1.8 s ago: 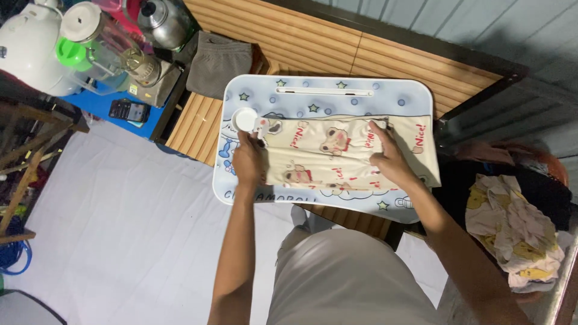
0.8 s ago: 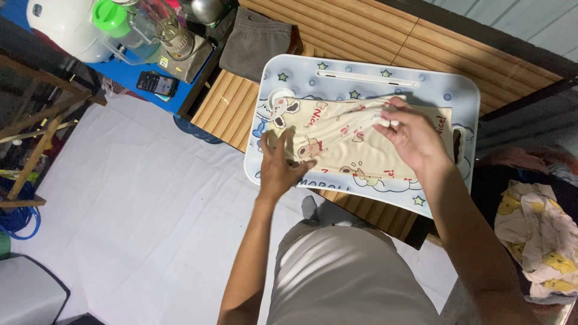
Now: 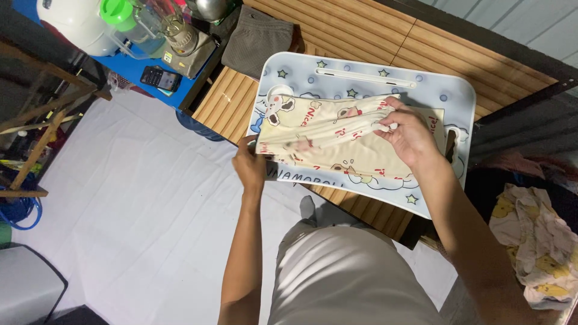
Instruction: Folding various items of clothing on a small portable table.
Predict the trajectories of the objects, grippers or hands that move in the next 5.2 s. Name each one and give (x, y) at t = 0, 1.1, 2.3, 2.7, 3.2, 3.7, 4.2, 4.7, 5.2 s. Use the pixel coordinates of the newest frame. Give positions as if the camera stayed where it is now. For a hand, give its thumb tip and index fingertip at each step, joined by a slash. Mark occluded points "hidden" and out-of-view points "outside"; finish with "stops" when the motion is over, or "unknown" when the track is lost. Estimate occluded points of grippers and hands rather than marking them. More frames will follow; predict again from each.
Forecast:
cream garment with bear print and red lettering: (348, 137) (354, 144) (349, 144) (359, 146) (360, 149) (360, 146) (359, 140) (359, 141) (367, 142)
left hand: (262, 147)/(258, 138) (305, 133)/(301, 113) (284, 169)/(279, 139) (279, 173)/(286, 139) (295, 171)/(294, 138) (326, 128)/(321, 110) (286, 150)/(277, 149) (286, 146)/(277, 136) (302, 125)/(299, 108)
right hand: (380, 120)/(386, 97) (386, 161)/(388, 128) (411, 161)/(419, 121) (424, 168)/(431, 128) (423, 170)/(431, 135) (372, 168)/(382, 135) (312, 132)/(301, 120) (294, 136)/(295, 111) (323, 134)/(329, 113)

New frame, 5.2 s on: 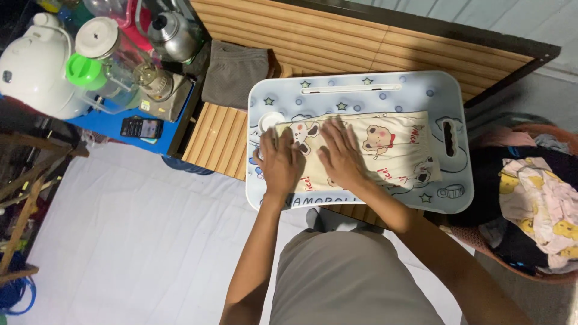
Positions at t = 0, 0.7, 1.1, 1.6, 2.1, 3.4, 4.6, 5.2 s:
cream garment with bear print and red lettering: (363, 151) (351, 159) (360, 159) (355, 157) (357, 155) (339, 154) (357, 139) (363, 152)
left hand: (296, 147)/(289, 130) (290, 161)/(273, 146) (296, 175)/(299, 150) (286, 180)/(290, 144) (341, 151)/(334, 131) (279, 167)/(270, 133) (367, 158)/(357, 106) (335, 164)/(333, 140)
right hand: (318, 150)/(319, 129) (386, 153)/(395, 128) (387, 154)/(397, 129) (362, 161)/(363, 140) (362, 159)/(360, 135) (337, 172)/(340, 141) (386, 131)/(358, 132) (383, 158)/(390, 110)

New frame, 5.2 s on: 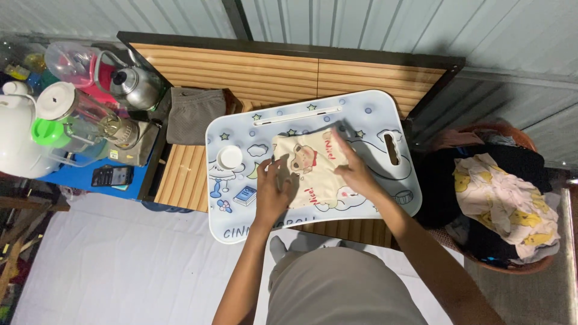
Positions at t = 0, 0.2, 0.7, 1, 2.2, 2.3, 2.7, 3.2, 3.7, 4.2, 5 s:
cream garment with bear print and red lettering: (313, 168) (316, 168) (319, 162) (323, 161) (314, 171) (311, 168) (312, 168) (315, 169) (291, 181) (267, 184) (280, 185)
left hand: (289, 183)/(283, 161) (305, 199)/(297, 173) (298, 157)/(301, 145) (302, 151)/(294, 134) (308, 159)/(307, 141) (299, 159)/(298, 139) (318, 213)/(309, 174) (295, 167)/(280, 163) (261, 206)/(256, 209) (248, 193)/(241, 176) (283, 169)/(284, 152)
right hand: (333, 171)/(331, 126) (340, 172)/(333, 138) (302, 188)/(304, 166) (309, 204)/(303, 182) (324, 159)/(326, 139) (317, 166)/(322, 146) (330, 171)/(337, 147) (338, 168)/(343, 151) (310, 160)/(296, 149) (276, 173)/(271, 157) (285, 177)/(289, 156)

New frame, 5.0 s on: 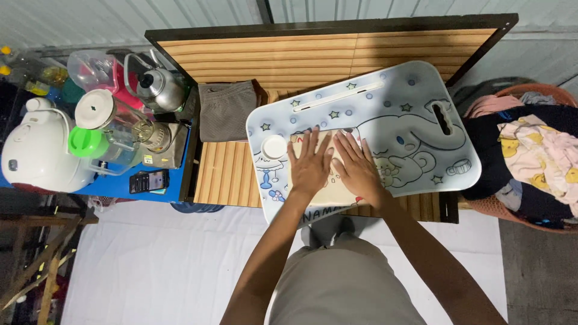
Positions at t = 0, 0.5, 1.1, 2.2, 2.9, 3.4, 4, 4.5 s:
cream garment with bear print and red lettering: (330, 169) (324, 166) (322, 174) (204, 114) (231, 117) (232, 121) (223, 114) (212, 101)
left hand: (332, 152)/(329, 135) (306, 166)/(290, 165) (303, 174)/(290, 146) (184, 125)/(174, 94) (214, 115)/(208, 98) (239, 109)/(229, 88) (241, 103)/(231, 91) (223, 111)/(202, 94)
right hand: (333, 160)/(335, 138) (347, 175)/(360, 147) (350, 179)/(336, 147) (228, 116)/(219, 83) (240, 103)/(244, 100) (253, 118)/(252, 100) (235, 103)/(233, 85) (228, 99)/(215, 87)

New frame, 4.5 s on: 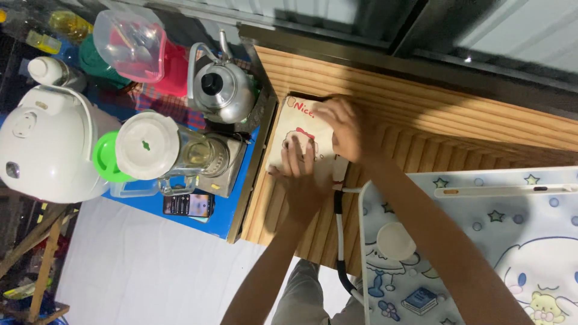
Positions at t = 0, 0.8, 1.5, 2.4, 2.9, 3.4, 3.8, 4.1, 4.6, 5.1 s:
cream garment with bear print and red lettering: (309, 138) (319, 138) (319, 138) (312, 134) (319, 133) (330, 137) stops
left hand: (334, 170)/(310, 141) (348, 219)/(327, 188) (372, 216)/(372, 200) (363, 139)/(367, 122) (356, 146)/(343, 124) (411, 221)/(401, 198) (401, 211)/(392, 185) (439, 263)/(415, 229) (459, 293)/(441, 255) (457, 290)/(439, 254)
right hand: (324, 131)/(311, 112) (375, 173)/(375, 145) (420, 228)/(415, 208) (360, 105)/(359, 105) (358, 125)/(358, 107) (428, 223)/(427, 196) (477, 264)/(479, 238) (477, 267)/(481, 240) (480, 265)/(480, 239) (497, 269)/(510, 252)

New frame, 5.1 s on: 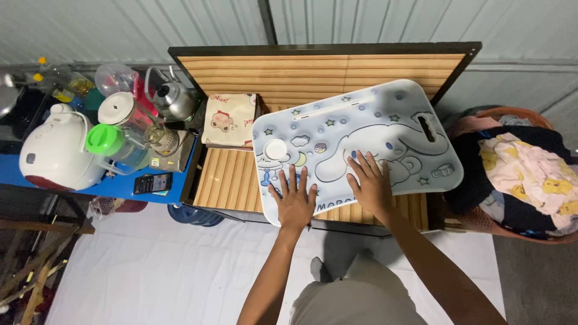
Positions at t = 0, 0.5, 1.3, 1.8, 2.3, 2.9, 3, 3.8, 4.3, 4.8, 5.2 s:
pink shorts with yellow print: (530, 178) (530, 178) (492, 182) (518, 184) (519, 177) (470, 171) (452, 170) (389, 194) (383, 196) (376, 195) (381, 206)
left hand: (315, 186)/(304, 170) (361, 177)/(340, 160) (502, 182)/(495, 173) (547, 175)/(558, 148) (576, 162)/(572, 153) (462, 166)/(475, 146) (454, 169)/(456, 157) (365, 222)/(350, 224) (353, 209)/(335, 208) (349, 192)/(337, 187) (389, 187)/(374, 180)
right hand: (348, 176)/(348, 159) (403, 181)/(403, 162) (512, 205)/(529, 179) outside outside outside outside (533, 195)/(536, 182) (531, 187)/(544, 166) (500, 180)/(486, 181) (431, 216)/(403, 167)

